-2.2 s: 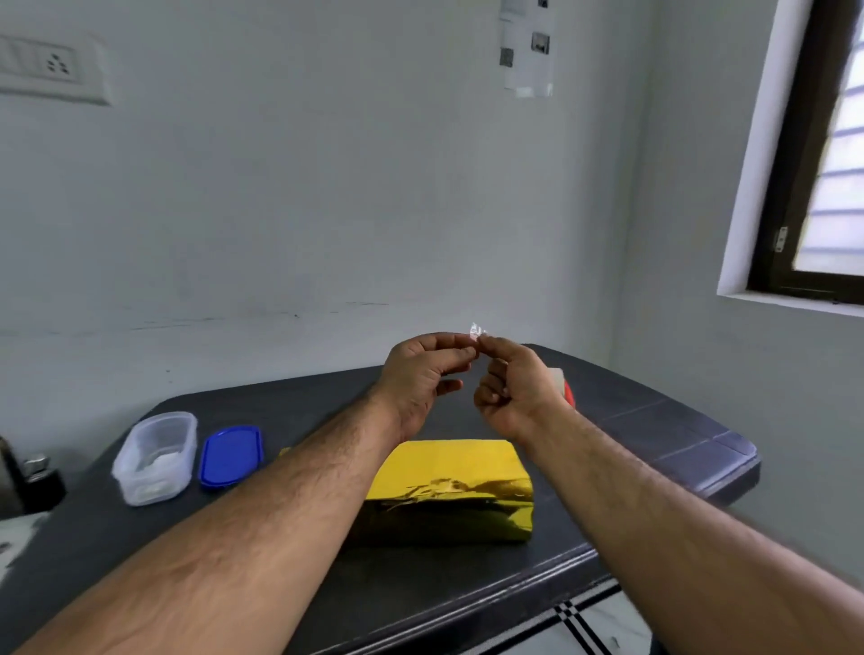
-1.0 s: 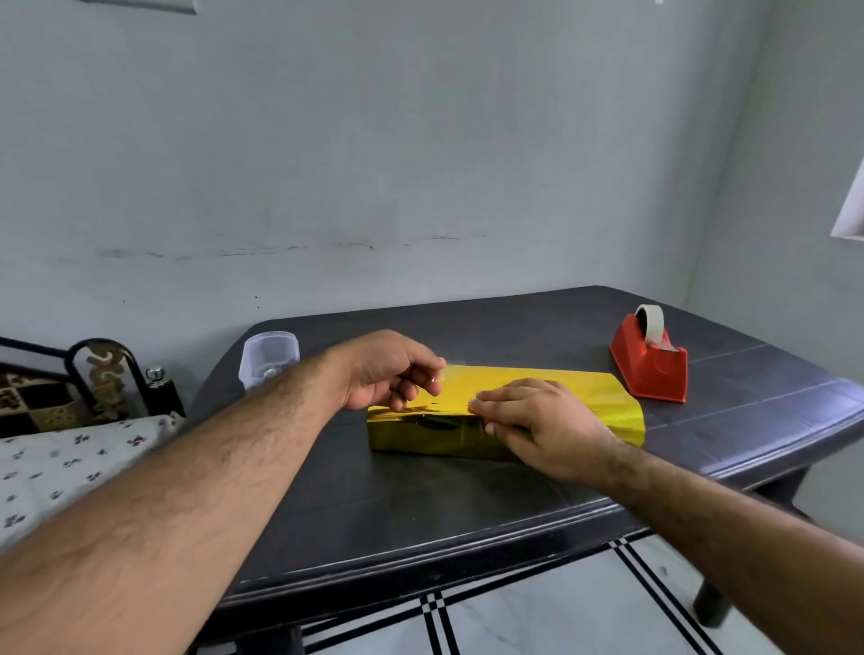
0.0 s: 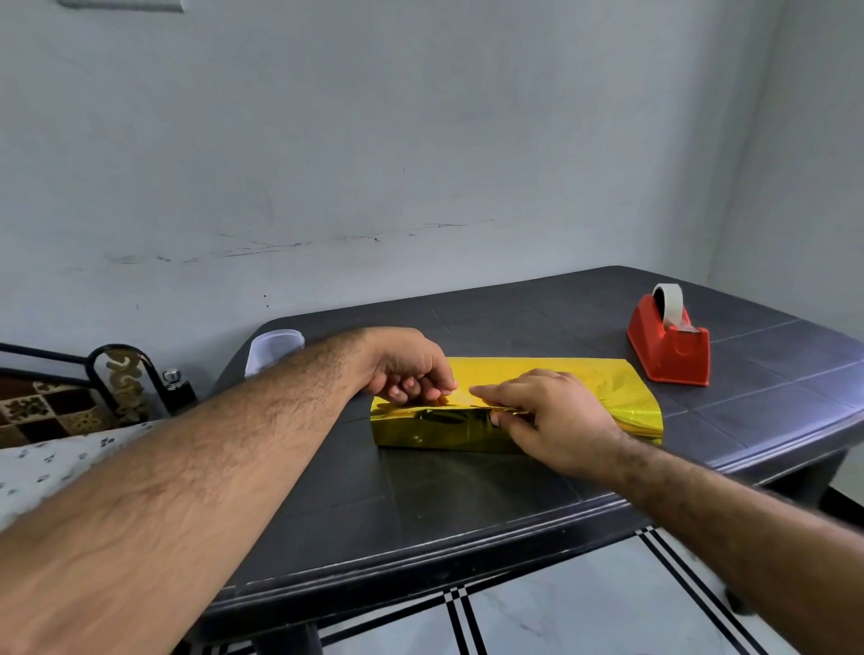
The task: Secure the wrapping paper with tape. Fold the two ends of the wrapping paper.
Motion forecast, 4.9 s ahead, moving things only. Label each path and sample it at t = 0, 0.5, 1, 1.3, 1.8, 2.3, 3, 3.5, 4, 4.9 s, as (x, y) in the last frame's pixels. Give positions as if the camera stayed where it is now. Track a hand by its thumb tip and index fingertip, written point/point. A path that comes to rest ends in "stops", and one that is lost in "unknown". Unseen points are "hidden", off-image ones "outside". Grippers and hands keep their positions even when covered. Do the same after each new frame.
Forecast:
box wrapped in gold foil paper: (508, 402) (508, 402) (508, 402) (508, 402) (508, 410) (490, 394) (494, 309) (473, 348) (471, 352) (472, 362)
left hand: (448, 393)/(439, 399) (452, 397)/(440, 393) (448, 368)/(449, 364) (418, 390)/(444, 393) (458, 432)/(428, 365) (386, 388)/(330, 361) (495, 385)/(437, 318) (466, 384)/(439, 362) (474, 401)/(432, 359) (429, 271)/(438, 266)
right hand: (494, 410)/(471, 382) (495, 410)/(467, 395) (496, 409)/(468, 394) (493, 408)/(466, 392) (477, 448)/(485, 355) (455, 393)/(466, 318) (540, 276)/(498, 280) (476, 413)/(495, 354) (483, 441)/(498, 388) (495, 276)/(481, 262)

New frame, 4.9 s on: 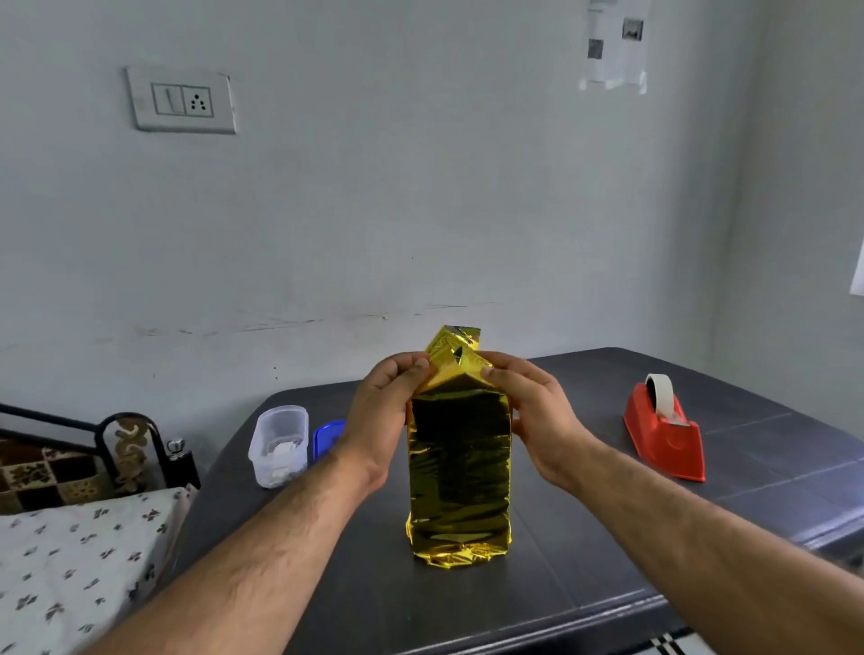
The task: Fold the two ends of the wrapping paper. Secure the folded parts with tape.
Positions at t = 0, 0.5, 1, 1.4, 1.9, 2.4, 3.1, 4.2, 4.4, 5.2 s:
left hand: (425, 366)/(434, 361) (403, 351)/(415, 335) (437, 385)/(437, 359) (451, 404)/(446, 353) (416, 368)/(430, 354) (467, 387)/(450, 345) (468, 408)/(462, 366) (472, 415)/(464, 349) stops
right hand: (485, 372)/(473, 358) (491, 354)/(492, 341) (470, 377)/(462, 361) (463, 384)/(467, 335) (480, 371)/(473, 356) (462, 413)/(459, 361) (493, 373)/(471, 346) (507, 353)/(490, 343) (557, 357)/(560, 359) (665, 416)/(685, 422)

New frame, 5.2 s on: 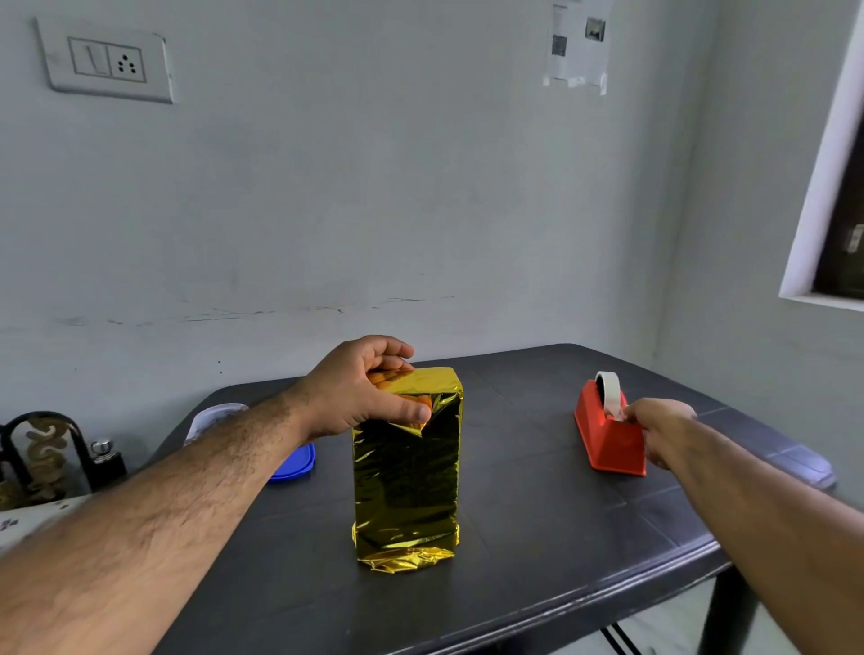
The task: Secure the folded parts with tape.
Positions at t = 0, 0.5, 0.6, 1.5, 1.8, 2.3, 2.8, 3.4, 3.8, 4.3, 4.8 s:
piece of clear tape: hidden hidden hidden (620, 425) (615, 427) (621, 459) (472, 349) (403, 372) (403, 379) (416, 373) (390, 355)
left hand: (425, 416)/(415, 353) (427, 415)/(413, 351) (425, 414)/(414, 351) (422, 412)/(415, 351) (423, 412)/(414, 352) (425, 413)/(415, 353) (434, 422)/(416, 360) (435, 417)/(407, 350) (436, 418)/(408, 350) (433, 417)/(402, 341) (436, 417)/(407, 355)
right hand: (616, 416)/(635, 422) (628, 400)/(639, 413) (633, 408)/(640, 419) (620, 421)/(643, 447) (616, 427)/(631, 437) (619, 465)/(630, 461) (468, 356)/(473, 355) (399, 375)/(404, 373) (398, 378)/(416, 374) (403, 378)/(451, 350) (395, 366)/(406, 358)

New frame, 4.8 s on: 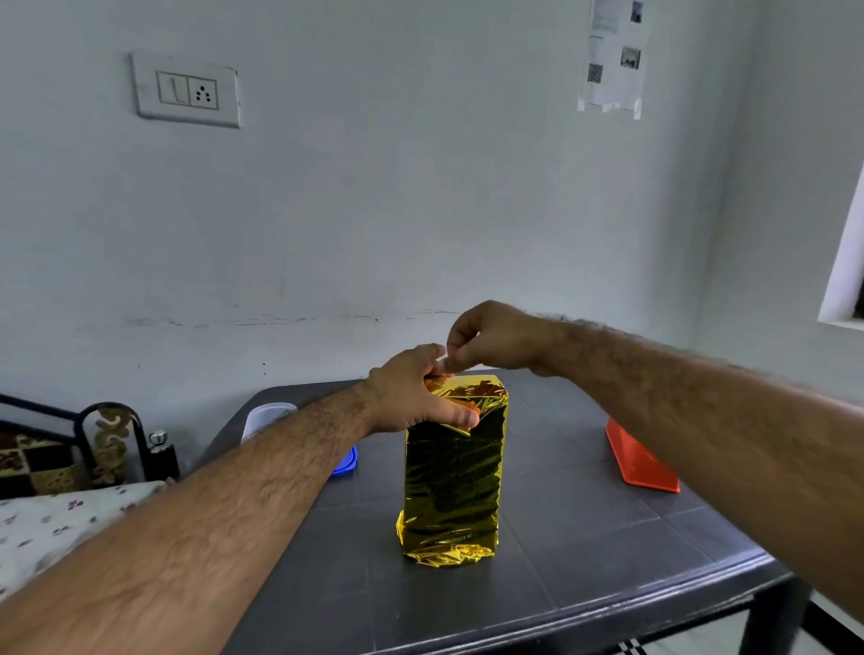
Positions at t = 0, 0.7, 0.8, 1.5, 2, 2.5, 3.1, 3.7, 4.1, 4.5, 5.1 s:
box wrapped in gold foil paper: (454, 470) (453, 470) (453, 437) stops
piece of clear tape: hidden hidden hidden hidden hidden hidden hidden (663, 447) (658, 448) (665, 436) (680, 411)
left hand: (485, 420)/(452, 363) (480, 407)/(454, 343) (468, 367)/(448, 327) (603, 455)/(618, 443) (610, 425)/(618, 427) (652, 436)/(645, 435) (658, 434)/(658, 430) (660, 452)/(661, 451) (662, 450)/(644, 447) (655, 476)/(656, 471) (657, 385)/(671, 396)
right hand: (445, 372)/(455, 365) (467, 338)/(463, 353) (502, 317)/(488, 337) (617, 438)/(660, 425) (625, 447)/(664, 445) (662, 453)/(667, 442) (663, 462)/(669, 445) (662, 464)/(667, 448) (664, 464)/(667, 447) (660, 466)/(666, 448) (692, 374)/(661, 402)

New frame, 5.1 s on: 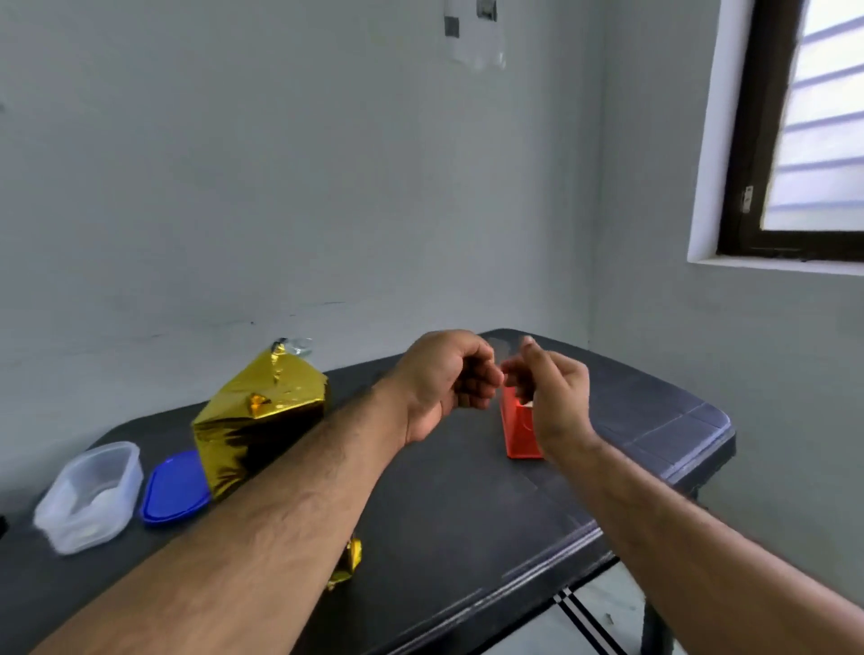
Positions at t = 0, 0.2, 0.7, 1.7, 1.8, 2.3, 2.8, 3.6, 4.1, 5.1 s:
box wrapped in gold foil paper: (270, 446) (270, 446) (270, 446) (270, 446) (264, 495) (280, 485) (281, 486) (281, 486) (283, 483) (265, 487)
piece of clear tape: (504, 378) (429, 324) (278, 275) (166, 362) (166, 358) (133, 325) (129, 327) (150, 312) (170, 325) (211, 381)
left hand: (481, 353)/(491, 363) (410, 310)/(419, 325) (238, 263)/(250, 295) (157, 379)/(166, 363) (176, 409)/(169, 360) (200, 386)/(123, 315) (211, 394)/(125, 319) (231, 389)/(148, 310) (173, 338)/(189, 347) (202, 375)/(195, 372)
right hand: (521, 333)/(498, 368) (452, 283)/(425, 316) (299, 285)/(294, 288) (234, 445)/(230, 383) (222, 420)/(231, 394) (252, 356)/(253, 359) (263, 377)/(268, 380) (244, 392)/(291, 347) (260, 396)/(289, 357) (244, 396)/(280, 364)

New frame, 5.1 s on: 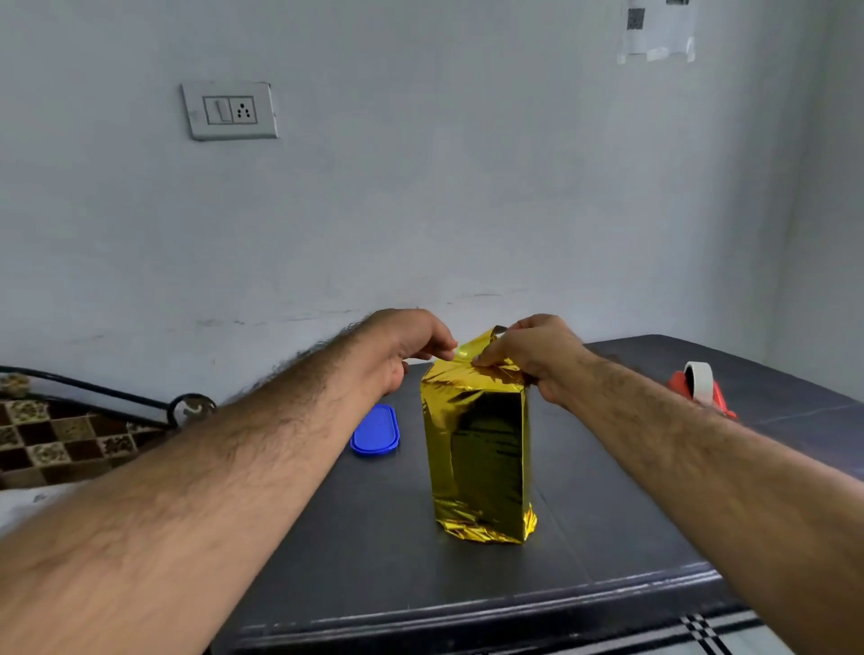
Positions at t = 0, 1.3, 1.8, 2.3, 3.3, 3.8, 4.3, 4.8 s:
piece of clear tape: (459, 352) (448, 381) hidden hidden hidden hidden hidden hidden
left hand: (451, 347)/(451, 344) (452, 369)/(432, 367) (439, 387)/(398, 379) (473, 371)/(430, 362) (510, 297)/(515, 293) (683, 412)/(688, 409) (701, 419)/(693, 406) (699, 426)/(687, 409)
right hand: (476, 369)/(499, 347) (471, 369)/(500, 353) (471, 372)/(497, 355) (476, 374)/(498, 358) (549, 336)/(558, 336) (731, 421)/(722, 427) (710, 411)/(718, 405) (715, 424)/(717, 421)

